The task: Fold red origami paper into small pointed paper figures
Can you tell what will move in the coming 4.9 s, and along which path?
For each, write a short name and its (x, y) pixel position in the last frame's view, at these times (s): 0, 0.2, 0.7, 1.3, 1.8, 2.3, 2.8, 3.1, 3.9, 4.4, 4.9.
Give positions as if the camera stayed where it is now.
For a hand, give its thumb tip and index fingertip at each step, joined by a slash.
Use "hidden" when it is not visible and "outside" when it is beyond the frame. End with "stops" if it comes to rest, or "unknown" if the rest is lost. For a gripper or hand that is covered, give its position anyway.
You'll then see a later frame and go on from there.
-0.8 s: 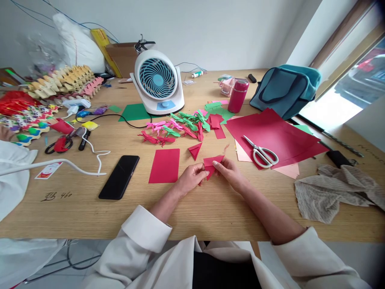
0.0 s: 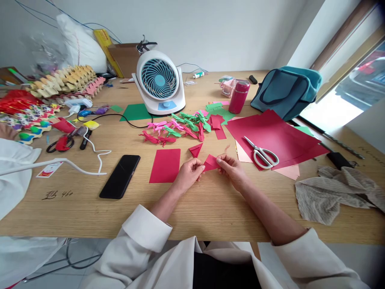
red folded paper triangle: (211, 163) (210, 164) (208, 167) (210, 171) (210, 172) (210, 174) (209, 177) (209, 178) (208, 182) (210, 186) (210, 187)
right hand: (216, 159)/(218, 162) (215, 160)/(217, 163) (210, 165)/(212, 166) (209, 167)/(211, 167) (210, 167)/(210, 164) (210, 168)/(208, 165) (208, 171)/(206, 170) (208, 172)/(206, 171) (208, 177)/(207, 178) (208, 178)/(211, 183) (208, 183)/(213, 185)

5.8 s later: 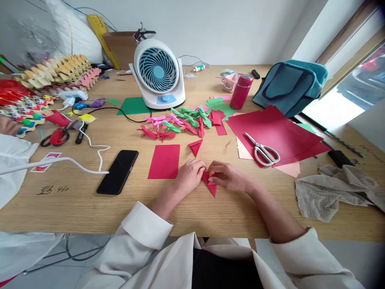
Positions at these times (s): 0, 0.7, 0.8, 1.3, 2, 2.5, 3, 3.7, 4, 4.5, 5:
red folded paper triangle: (211, 184) (214, 187) (215, 188) stops
left hand: (203, 168)/(205, 172) (208, 179)/(211, 182) (211, 182)/(212, 182) (214, 191)/(211, 184) (215, 191)/(214, 182) (216, 190)/(214, 182) (212, 186)/(212, 182) (209, 178)/(208, 180) (207, 176)/(206, 179) (205, 174)/(203, 177) (205, 174)/(203, 177)
right hand: (210, 180)/(211, 182) (215, 178)/(213, 181) (215, 178)/(213, 182) (220, 180)/(218, 184) (221, 180)/(225, 183) (216, 188)/(222, 188) (216, 186)/(220, 185) (214, 184)/(220, 185) (214, 182)/(222, 185) (215, 179)/(225, 185) (216, 177)/(223, 183)

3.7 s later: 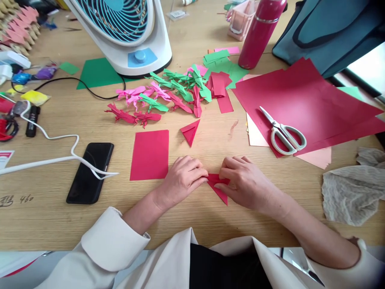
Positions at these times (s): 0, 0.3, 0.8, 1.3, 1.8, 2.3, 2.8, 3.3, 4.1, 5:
left hand: (208, 178)/(207, 178) (206, 175)/(204, 177) (204, 172)/(201, 175) (203, 171)/(200, 174) (203, 171)/(199, 173) (193, 169)/(196, 171) (197, 184)/(207, 173) (200, 190)/(212, 179) (204, 196)/(214, 180) (221, 214)/(226, 186)
right hand: (215, 184)/(223, 184) (216, 181)/(226, 184) (217, 178)/(229, 184) (218, 175)/(227, 182) (219, 174)/(227, 181) (219, 174)/(226, 181) (219, 175)/(226, 181) (218, 174)/(226, 180) (225, 173)/(232, 179) (226, 173)/(232, 178)

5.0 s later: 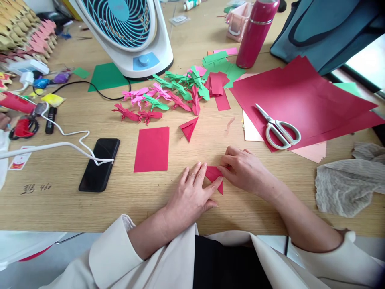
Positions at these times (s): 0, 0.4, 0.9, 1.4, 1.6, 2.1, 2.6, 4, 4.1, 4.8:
red folded paper triangle: (215, 176) (215, 176) (214, 172) (217, 167) (216, 165) (218, 162) (217, 167) (214, 159) stops
left hand: (216, 204)/(221, 179) (204, 185)/(209, 168) (211, 168)/(210, 164) (211, 167)/(213, 168) (208, 166)/(208, 167) (202, 158)/(201, 161) (212, 166)/(210, 165) (218, 166)/(210, 167) stops
right hand: (222, 166)/(228, 171) (222, 165)/(228, 171) (219, 166)/(221, 170) (216, 169)/(214, 155) (216, 167)/(215, 155) (223, 162)/(222, 152) (215, 170)/(214, 162) (212, 165)/(218, 163) stops

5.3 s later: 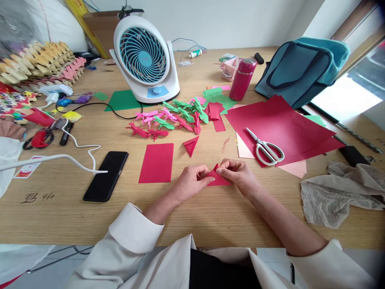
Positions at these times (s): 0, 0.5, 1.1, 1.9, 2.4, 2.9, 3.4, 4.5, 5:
red folded paper triangle: (217, 177) (215, 175) (217, 179) (216, 173) (210, 173) (210, 173) (210, 174) (211, 176) (206, 180)
left hand: (215, 178)/(205, 182) (216, 177)/(208, 182) (214, 182)/(205, 185) (214, 176)/(206, 179) (213, 173)/(209, 176) (211, 170)/(206, 175) (212, 171)/(206, 176) (213, 173)/(209, 178) (204, 163)/(203, 169)
right hand: (217, 169)/(221, 173) (211, 178)/(215, 177) (227, 159)/(230, 164) (219, 169)/(220, 170) (212, 175)/(214, 177) (212, 174)/(213, 175) (210, 175)/(213, 178) (209, 180)/(214, 185) (209, 181)/(214, 185)

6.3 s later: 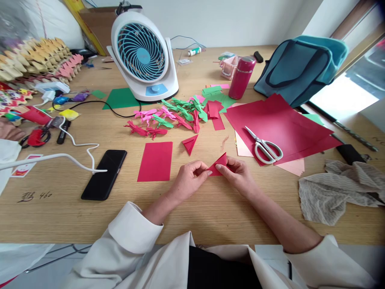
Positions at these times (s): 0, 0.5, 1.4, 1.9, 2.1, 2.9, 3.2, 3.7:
red folded paper triangle: (219, 165) (221, 166) (217, 173) (218, 173) (219, 173) (220, 172) (221, 170) (222, 163)
right hand: (216, 165)/(219, 171) (219, 163)/(222, 169) (212, 171)/(216, 175) (213, 171)/(217, 174) (214, 169)/(218, 173) (212, 172)/(215, 172) (215, 169)/(219, 168) (218, 166)/(217, 165)

